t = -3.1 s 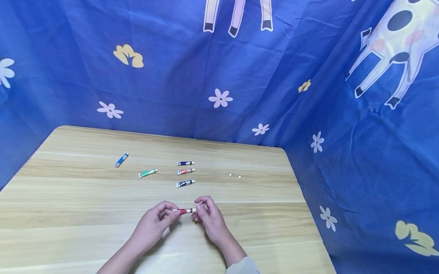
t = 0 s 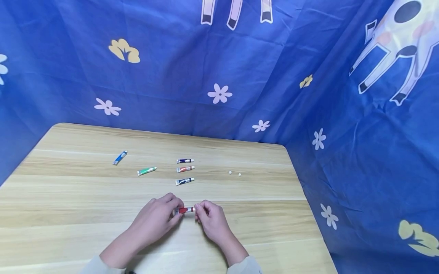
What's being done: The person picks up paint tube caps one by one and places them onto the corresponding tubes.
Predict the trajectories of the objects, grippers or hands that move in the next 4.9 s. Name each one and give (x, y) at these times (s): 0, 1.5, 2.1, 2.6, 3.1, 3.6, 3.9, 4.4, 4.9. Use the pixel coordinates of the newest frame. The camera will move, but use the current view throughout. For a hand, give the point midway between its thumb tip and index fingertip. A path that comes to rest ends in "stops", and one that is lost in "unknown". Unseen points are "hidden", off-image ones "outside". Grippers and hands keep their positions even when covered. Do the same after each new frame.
red paint tube: (185, 210) (186, 200) stops
left hand: (170, 214) (171, 203) (170, 203) (170, 204) (160, 196) (135, 181) (126, 173) (131, 170) (131, 174)
right hand: (182, 211) (226, 180) (234, 177) (232, 174) (231, 174) stops

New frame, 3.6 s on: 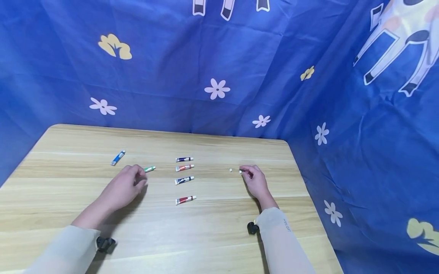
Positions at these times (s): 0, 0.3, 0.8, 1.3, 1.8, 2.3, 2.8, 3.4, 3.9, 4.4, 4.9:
green paint tube: (147, 170) (145, 171) (146, 170) (146, 170) (144, 172) (143, 173) (139, 174) (137, 181) (140, 185) (150, 192) (157, 196)
small white tube cap: (241, 172) (240, 172) (240, 172) (240, 172) (240, 172) (243, 172) (247, 171) (252, 168) (249, 171) (240, 178) (224, 183)
left hand: (133, 181) (123, 173) (128, 170) (128, 174) (126, 175) (124, 176) (120, 176) (118, 185) (122, 190) (132, 197) (140, 201)
right hand: (229, 171) (229, 171) (228, 172) (228, 172) (228, 173) (231, 171) (235, 170) (240, 168) (237, 171) (227, 178) (212, 185)

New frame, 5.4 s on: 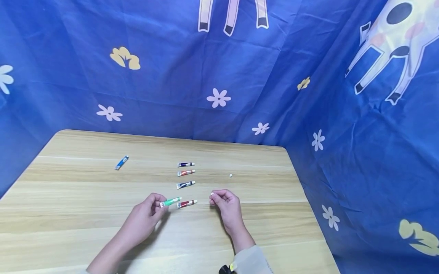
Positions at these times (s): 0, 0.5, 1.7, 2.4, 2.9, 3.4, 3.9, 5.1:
green paint tube: (171, 202) (179, 206) (182, 208) (185, 210) (185, 210) (185, 211) (185, 209) (190, 213)
small white tube cap: (212, 194) (200, 202) (193, 206) (197, 208) (197, 208) (197, 209) (196, 208) (200, 210)
left hand: (154, 206) (163, 211) (166, 211) (169, 212) (169, 212) (169, 213) (169, 213) (175, 216)
right hand: (199, 196) (187, 203) (181, 207) (186, 209) (184, 208) (183, 211) (183, 210) (190, 214)

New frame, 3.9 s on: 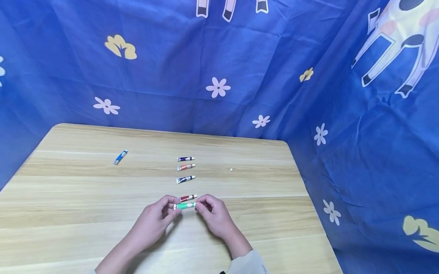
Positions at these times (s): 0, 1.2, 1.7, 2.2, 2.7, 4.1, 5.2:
left hand: (168, 209) (175, 212) (174, 212) (170, 215) (170, 216) (157, 215) (131, 203)
right hand: (183, 206) (190, 210) (189, 208) (199, 197) (210, 187) (222, 175) (222, 169)

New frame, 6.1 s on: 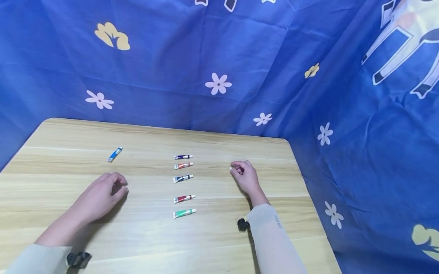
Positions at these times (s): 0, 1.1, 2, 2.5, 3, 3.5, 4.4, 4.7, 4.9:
light blue paint tube: (115, 154) (115, 154) (116, 155) (115, 156) (114, 157) (112, 157) (114, 167) (120, 168) (125, 169)
left hand: (114, 188) (95, 162) (94, 159) (95, 159) (94, 161) (93, 160) (95, 169) (101, 171) (107, 171)

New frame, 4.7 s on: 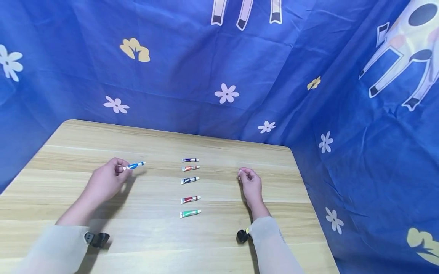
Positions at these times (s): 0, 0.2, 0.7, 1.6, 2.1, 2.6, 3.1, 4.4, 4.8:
light blue paint tube: (134, 166) (139, 167) (148, 169) (159, 176) (164, 180) (169, 181) (171, 183) (181, 192) (184, 194)
small white tube cap: (241, 171) (238, 171) (233, 171) (227, 174) (221, 177) (217, 178) (213, 179) (200, 188) (196, 191)
left hand: (117, 168) (122, 169) (131, 173) (142, 180) (147, 184) (151, 186) (154, 187) (164, 196) (167, 198)
right hand: (228, 171) (226, 171) (221, 171) (215, 174) (209, 178) (205, 178) (201, 180) (187, 189) (184, 192)

